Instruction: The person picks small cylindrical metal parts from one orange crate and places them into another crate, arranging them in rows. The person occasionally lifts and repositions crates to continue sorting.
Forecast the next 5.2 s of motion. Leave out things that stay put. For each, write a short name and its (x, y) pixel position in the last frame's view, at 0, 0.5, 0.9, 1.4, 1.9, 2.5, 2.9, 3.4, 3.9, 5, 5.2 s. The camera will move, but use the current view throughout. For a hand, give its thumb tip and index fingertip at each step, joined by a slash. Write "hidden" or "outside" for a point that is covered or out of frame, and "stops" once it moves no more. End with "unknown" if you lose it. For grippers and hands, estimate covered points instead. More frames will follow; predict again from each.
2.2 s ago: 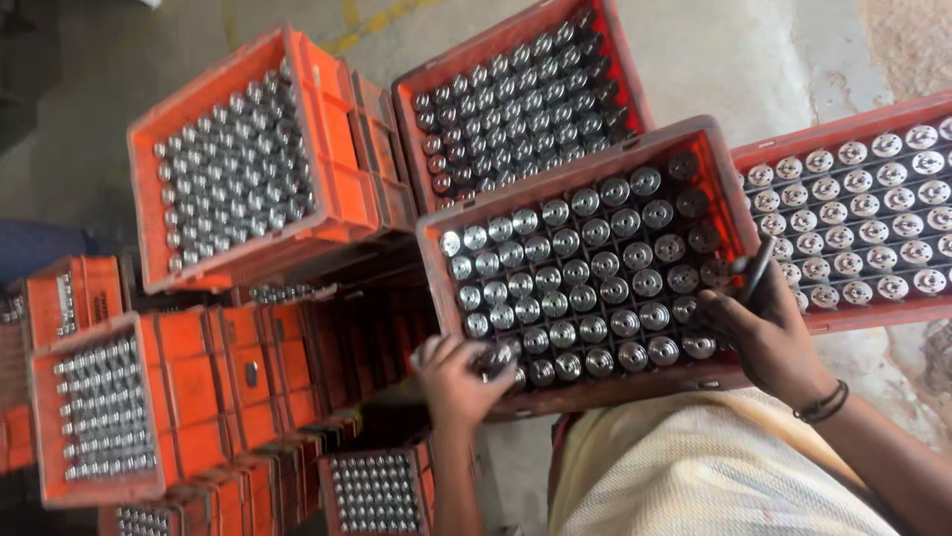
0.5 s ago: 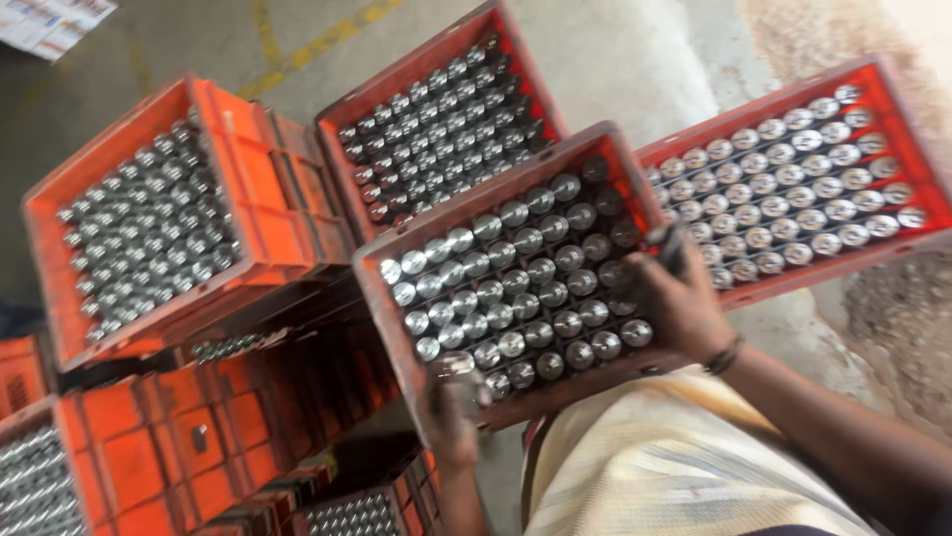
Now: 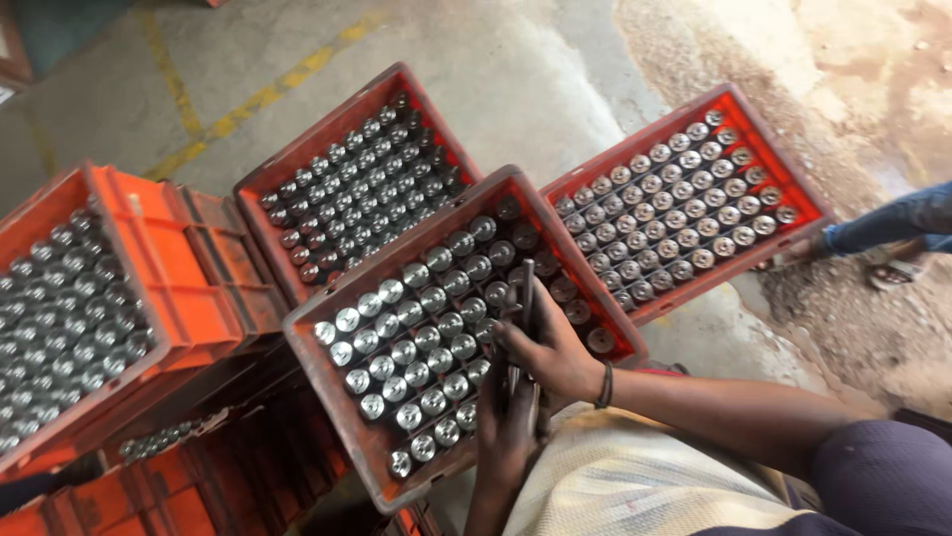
dark metal rod tool: (527, 298) (577, 234) (529, 247) (466, 281) (562, 185) (551, 243) (522, 271) (527, 230) (563, 204) (580, 173) (586, 197)
shiny metal cylinder: (515, 381) (363, 426) (370, 420) (377, 413) stops
shiny metal cylinder: hidden hidden (302, 397) (440, 370) (420, 400) (377, 388) (352, 381) stops
shiny metal cylinder: (310, 380) (310, 380) (310, 380) (310, 380) (310, 380) (345, 383) (437, 390) (460, 381) hidden hidden hidden
left hand: (525, 383)/(521, 358) (364, 422)/(339, 412) (335, 396)/(303, 391) (470, 376)/(459, 364) (447, 402)/(428, 388) (381, 380)/(349, 375) (465, 383)/(455, 362) (486, 375)/(484, 368) (391, 355)/(363, 344) (418, 360)/(393, 357) (409, 355)/(384, 342)
right hand: (503, 324)/(514, 300) (547, 246)/(560, 235) (505, 265)/(516, 250) (447, 307)/(454, 288) (527, 197)/(534, 189) (521, 255)/(533, 244) (489, 287)/(499, 270) (499, 238)/(500, 233) (534, 218)/(546, 208) (548, 190)/(561, 178) (555, 212)/(569, 202)

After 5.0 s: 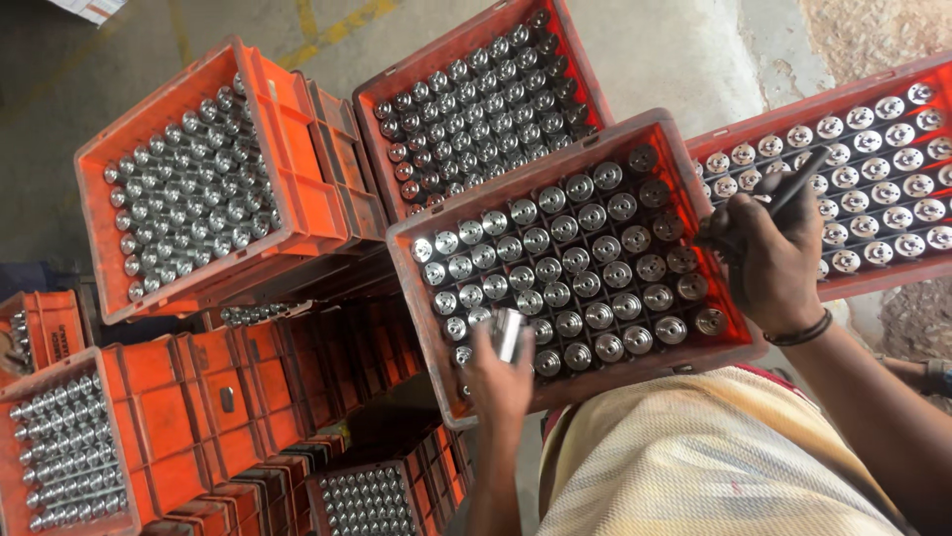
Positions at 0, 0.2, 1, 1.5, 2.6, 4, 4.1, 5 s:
dark metal rod tool: (788, 189) (779, 216) (722, 264) (883, 186) (761, 246) (888, 278) outside outside
shiny metal cylinder: (507, 335) (502, 318) (522, 317) (522, 317) (522, 317) hidden hidden hidden
shiny metal cylinder: (530, 302) (530, 302) (659, 348) (537, 324) (567, 307) hidden hidden hidden
shiny metal cylinder: (556, 293) (556, 293) (556, 293) (556, 293) (683, 336) hidden hidden hidden
shiny metal cylinder: (586, 284) (586, 284) (586, 284) (586, 284) (586, 284) (724, 352) (725, 365) hidden
left hand: (529, 336)/(503, 326) (518, 326)/(497, 308) (665, 343)/(667, 334) (559, 332)/(530, 308) (730, 349)/(715, 333) (858, 363)/(848, 358) (879, 386)/(839, 353) (759, 268)/(708, 250)
right hand: (739, 199)/(760, 189) (733, 224)/(755, 216) (680, 274)/(698, 262) (823, 191)/(848, 184) (723, 258)/(742, 246) (857, 284)/(880, 268) (935, 235)/(935, 238) outside

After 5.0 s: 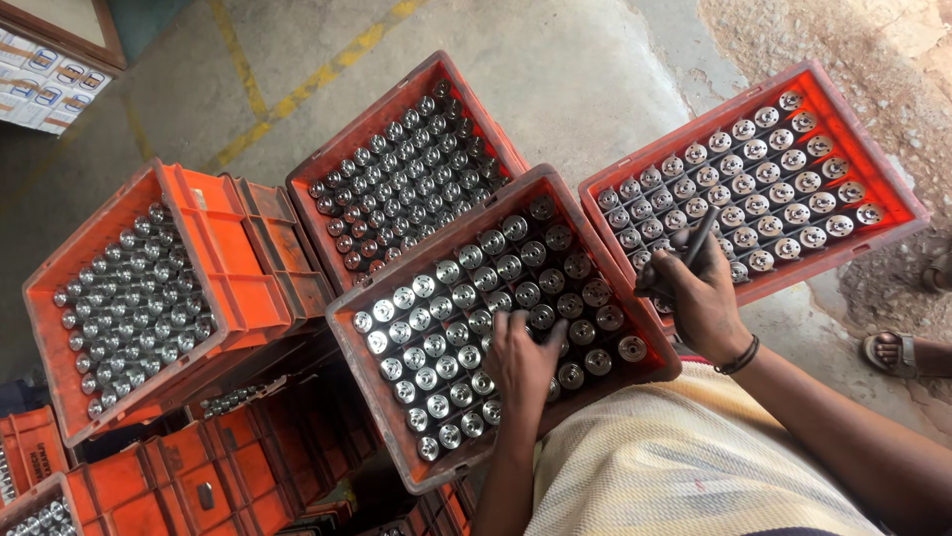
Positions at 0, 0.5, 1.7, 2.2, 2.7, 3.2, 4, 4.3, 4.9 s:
dark metal rod tool: (695, 246) (670, 241) (749, 212) (728, 251) (674, 263) (773, 205) (761, 231) (750, 241) (691, 256)
shiny metal cylinder: (541, 317) (614, 355) (545, 324) hidden hidden hidden hidden hidden hidden
shiny metal cylinder: (570, 305) (570, 305) (570, 305) (570, 311) (617, 339) (569, 323) hidden hidden hidden
shiny metal cylinder: (597, 293) (597, 293) (597, 293) (597, 293) (597, 293) (597, 293) (597, 293) (607, 302) (638, 346)
left hand: (564, 325)/(522, 316) (618, 349)/(620, 340) (562, 334)/(548, 311) (570, 318)/(571, 300) (658, 365)/(640, 330) (604, 338)/(582, 311) (565, 282)/(574, 272) (586, 308)/(611, 286) (662, 358)/(647, 330)
right hand: (657, 250)/(672, 236) (634, 258)/(648, 244) (706, 217)/(726, 204) (683, 254)/(702, 240) (640, 284)/(656, 265) (719, 216)/(742, 201) (713, 234)/(736, 221) (706, 243)/(727, 228) (653, 273)/(672, 260)

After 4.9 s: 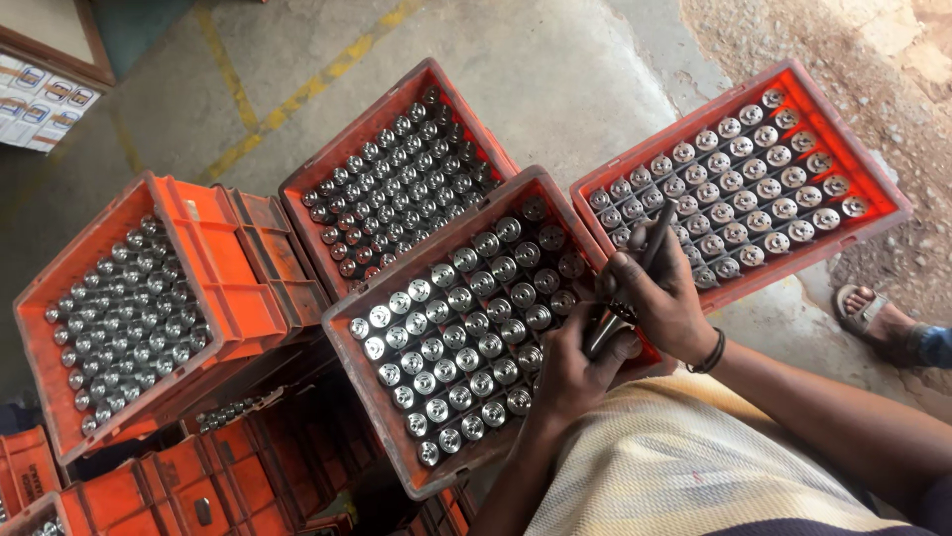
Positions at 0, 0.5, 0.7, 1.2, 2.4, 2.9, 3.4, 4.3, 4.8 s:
dark metal rod tool: (652, 244) (750, 186) (730, 211) (729, 232) (730, 188) (686, 209) (688, 183) (652, 204) (626, 214)
shiny metal cylinder: (607, 331) (581, 310) (571, 307) hidden (593, 270) hidden hidden hidden hidden
shiny metal cylinder: (571, 265) (571, 265) (571, 265) (557, 277) (570, 243) (570, 243) (570, 243) (570, 243) hidden
shiny metal cylinder: (546, 280) (546, 280) (546, 280) (546, 280) (546, 280) (557, 295) (583, 306) (550, 263) (550, 263)
shiny metal cylinder: (522, 295) (522, 295) (522, 295) (522, 295) (522, 295) (522, 295) (522, 295) (587, 302) (589, 298)
left hand: (627, 340)/(616, 316) (594, 322)/(573, 293) (587, 307)/(572, 286) (577, 276)/(551, 262) (565, 275)/(527, 254) (560, 300)/(566, 290) (598, 299)/(582, 283) (601, 301)/(594, 288) (597, 293)/(597, 291)
right hand: (618, 262)/(635, 248) (705, 193)/(727, 179) (690, 217)/(708, 203) (686, 230)/(705, 216) (688, 195)/(706, 184) (650, 219)/(667, 205) (642, 194)/(660, 177) (619, 221)/(635, 212) (593, 231)/(611, 223)

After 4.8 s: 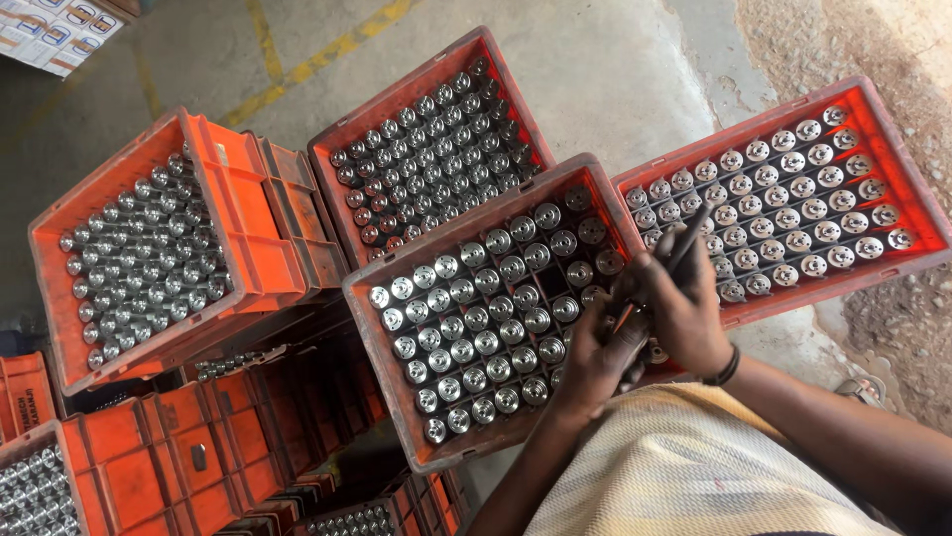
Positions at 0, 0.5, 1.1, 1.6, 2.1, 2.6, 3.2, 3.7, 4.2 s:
dark metal rod tool: (681, 244) (738, 205) (711, 236) (695, 236) (724, 240) (663, 286) (847, 252) (774, 269) (761, 218)
shiny metal cylinder: (629, 325) (550, 285) stops
shiny metal cylinder: (525, 296) (530, 304) (535, 312) (604, 354) (595, 269) stops
shiny metal cylinder: (500, 308) (500, 308) (500, 308) (500, 308) (502, 316) (607, 365) hidden hidden (582, 280)
shiny metal cylinder: (476, 319) (476, 319) (476, 319) (476, 319) hidden hidden hidden hidden (612, 325)
left hand: (639, 322)/(636, 318) (559, 307)/(536, 278) (538, 320)/(543, 294) (619, 364)/(606, 341) (523, 329)/(488, 315) (627, 377)/(600, 340) (638, 321)/(621, 313) (564, 308)/(535, 306) (619, 328)/(606, 304)
right hand: (644, 257)/(664, 251) (698, 217)/(718, 205) (673, 244)/(690, 237) (659, 242)/(673, 232) (682, 249)/(701, 240) (643, 290)/(665, 257) (793, 241)/(808, 230) (734, 260)/(744, 254) (726, 228)/(733, 222)

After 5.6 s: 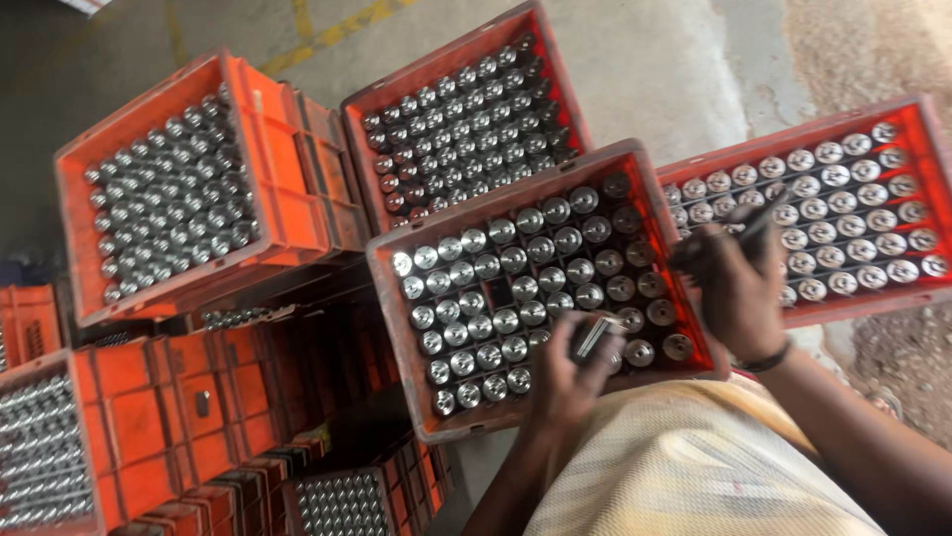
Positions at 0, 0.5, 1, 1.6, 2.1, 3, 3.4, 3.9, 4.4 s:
dark metal rod tool: (756, 226) (749, 240) (673, 296) (669, 335) (703, 285) (688, 233) (602, 252) (698, 221) (690, 265)
shiny metal cylinder: (593, 338) (495, 284) (495, 284) (495, 284) (495, 284) (495, 284) (495, 284) hidden hidden
shiny metal cylinder: (472, 302) (467, 307) (561, 370) (492, 396) (460, 324) (461, 278) (461, 278) hidden hidden
shiny metal cylinder: (446, 310) hidden hidden hidden hidden (412, 287) (556, 323) (441, 312) (420, 311)
left hand: (609, 335)/(599, 322) (489, 314)/(458, 294) (566, 378)/(558, 362) (529, 358)/(521, 327) (471, 332)/(458, 304) (430, 298)/(423, 279) (573, 339)/(557, 309) (459, 319)/(431, 306) (431, 327)/(407, 313)
right hand: (714, 230)/(730, 221) (707, 249)/(725, 239) (632, 307)/(647, 292) (626, 322)/(645, 312) (662, 289)/(666, 268) (652, 236)/(667, 236) (571, 265)/(585, 253) (656, 232)/(675, 226) (655, 263)/(664, 258)

